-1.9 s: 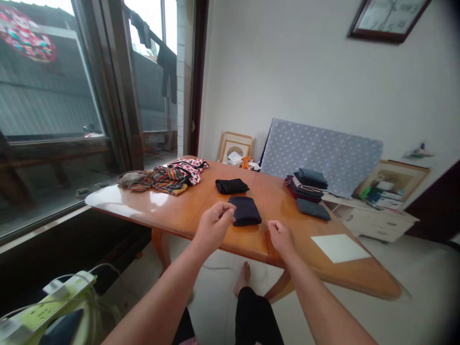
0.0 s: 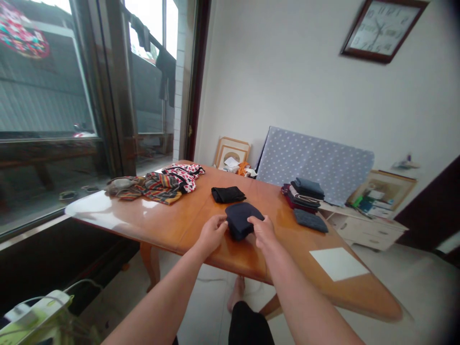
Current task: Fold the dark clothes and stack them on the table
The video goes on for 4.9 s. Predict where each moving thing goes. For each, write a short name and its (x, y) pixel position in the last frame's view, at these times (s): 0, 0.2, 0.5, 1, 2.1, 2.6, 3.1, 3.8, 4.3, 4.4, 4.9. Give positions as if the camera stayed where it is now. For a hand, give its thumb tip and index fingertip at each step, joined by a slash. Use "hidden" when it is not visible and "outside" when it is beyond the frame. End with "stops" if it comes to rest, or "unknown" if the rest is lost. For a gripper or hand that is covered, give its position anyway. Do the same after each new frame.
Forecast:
navy folded garment: (243, 218) (247, 217) (241, 224) (250, 249) (263, 241) (275, 245) (272, 243) (271, 254) (291, 243) (297, 238) (320, 231)
left hand: (227, 224)/(229, 220) (216, 215)/(218, 215) (215, 221)/(232, 220) (240, 238)/(241, 232) (242, 242)/(242, 228) (247, 242)/(245, 231) (245, 233)/(253, 233) (255, 241)/(255, 240) (272, 229)/(272, 233) (275, 226)/(274, 230) (297, 220)/(297, 227)
right hand: (249, 219)/(254, 215) (255, 215)/(257, 208) (256, 219)/(252, 210) (259, 242)/(256, 229) (269, 249)/(269, 229) (276, 252)/(277, 239) (283, 252)/(279, 247) (296, 252)/(282, 251) (298, 245)/(292, 240) (303, 241)/(298, 237) (324, 233)/(313, 230)

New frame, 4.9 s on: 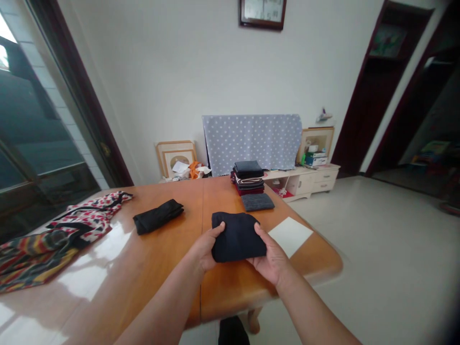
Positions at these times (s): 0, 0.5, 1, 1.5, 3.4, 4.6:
navy folded garment: (237, 237) (243, 231) (213, 237) (214, 241) (257, 198) (255, 201)
left hand: (227, 224)/(233, 229) (225, 229)/(219, 221) (210, 234)/(210, 232) (196, 233)/(204, 236) (250, 187)/(244, 186) (266, 203)/(259, 189)
right hand: (254, 228)/(247, 226) (252, 229)/(254, 219) (201, 269)/(196, 238) (246, 231)/(233, 242) (272, 188)/(270, 190) (263, 189)/(258, 187)

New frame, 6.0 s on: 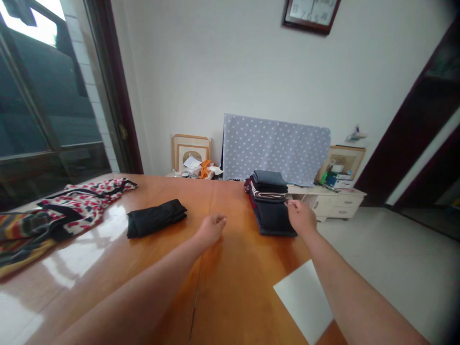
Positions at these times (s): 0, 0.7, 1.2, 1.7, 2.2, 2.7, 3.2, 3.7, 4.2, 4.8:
black garment: (156, 218) (156, 218) (156, 218) (156, 218) (156, 218) (156, 218) (156, 218) (156, 218) (155, 219) (153, 313)
left hand: (226, 220)/(227, 223) (259, 208)/(256, 212) (261, 208)/(261, 208) (270, 201)/(266, 205) (264, 196)/(265, 199) (271, 214)/(268, 204) (259, 204)/(256, 199) (182, 226)/(184, 216) (130, 237)/(139, 229) outside
right hand: (292, 203)/(288, 204) (264, 210)/(268, 213) (267, 207)/(269, 212) (274, 205)/(269, 205) (272, 207)/(269, 206) (280, 207)/(277, 204) unknown

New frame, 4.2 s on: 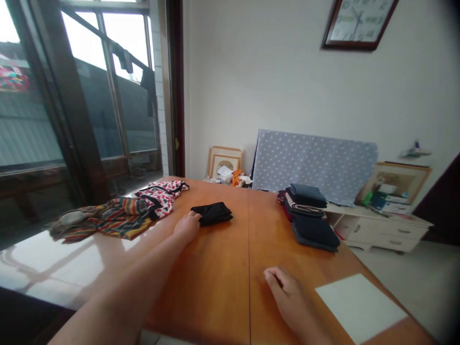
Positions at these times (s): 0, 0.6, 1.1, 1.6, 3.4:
black garment: (211, 214) (232, 273) (229, 264) (198, 269) (210, 279)
left hand: (200, 224)/(203, 219) (231, 325)/(223, 311) (234, 297)/(242, 279) (163, 254)/(167, 243) (142, 271)/(153, 257)
right hand: (267, 277)/(264, 284) (274, 278)/(270, 281) (276, 285)/(272, 291) (275, 286)/(272, 291) (297, 305)/(293, 287)

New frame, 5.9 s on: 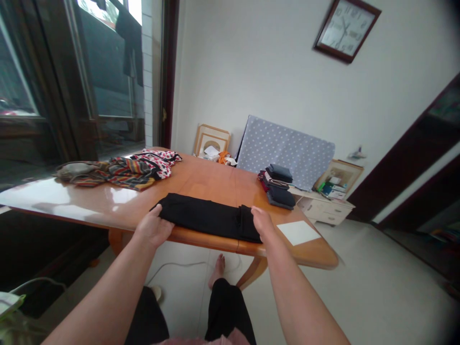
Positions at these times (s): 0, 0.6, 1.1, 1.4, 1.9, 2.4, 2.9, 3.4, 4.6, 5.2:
black garment: (210, 217) (207, 216) (207, 216) (206, 216) (208, 218) (210, 218) (206, 216) (205, 216) (207, 218) (194, 218)
right hand: (251, 209)/(247, 207) (233, 220)/(241, 211) (246, 214)/(243, 213) (232, 219)/(238, 213) (253, 212)/(250, 216) (255, 219)/(258, 226) (240, 222)/(244, 220) (238, 214)/(240, 220) (252, 218)/(252, 222) (212, 207)/(215, 211)

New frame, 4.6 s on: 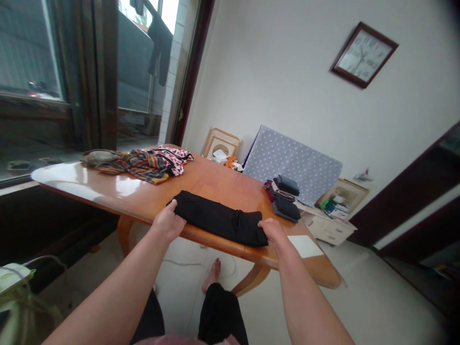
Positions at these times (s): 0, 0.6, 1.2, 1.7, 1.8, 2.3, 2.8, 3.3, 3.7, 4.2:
black garment: (218, 218) (206, 216) (201, 214) (199, 214) (200, 214) (197, 212) (212, 216) (230, 220) (229, 218) (228, 222)
left hand: (177, 200)/(183, 193) (176, 201)/(183, 194) (175, 201)/(183, 195) (175, 201)/(184, 195) (175, 201)/(183, 194) (176, 200)/(186, 195) (202, 191)/(205, 189) (239, 212)/(237, 208) (220, 213)/(222, 215) (234, 208)/(238, 203)
right hand: (260, 225)/(260, 229) (224, 209)/(227, 213) (216, 211)/(217, 206) (211, 206)/(216, 209) (215, 202)/(217, 208) (206, 208)/(210, 203) (241, 202)/(230, 205) (250, 211)/(240, 213) (243, 216)/(240, 216) (239, 225)/(238, 216)

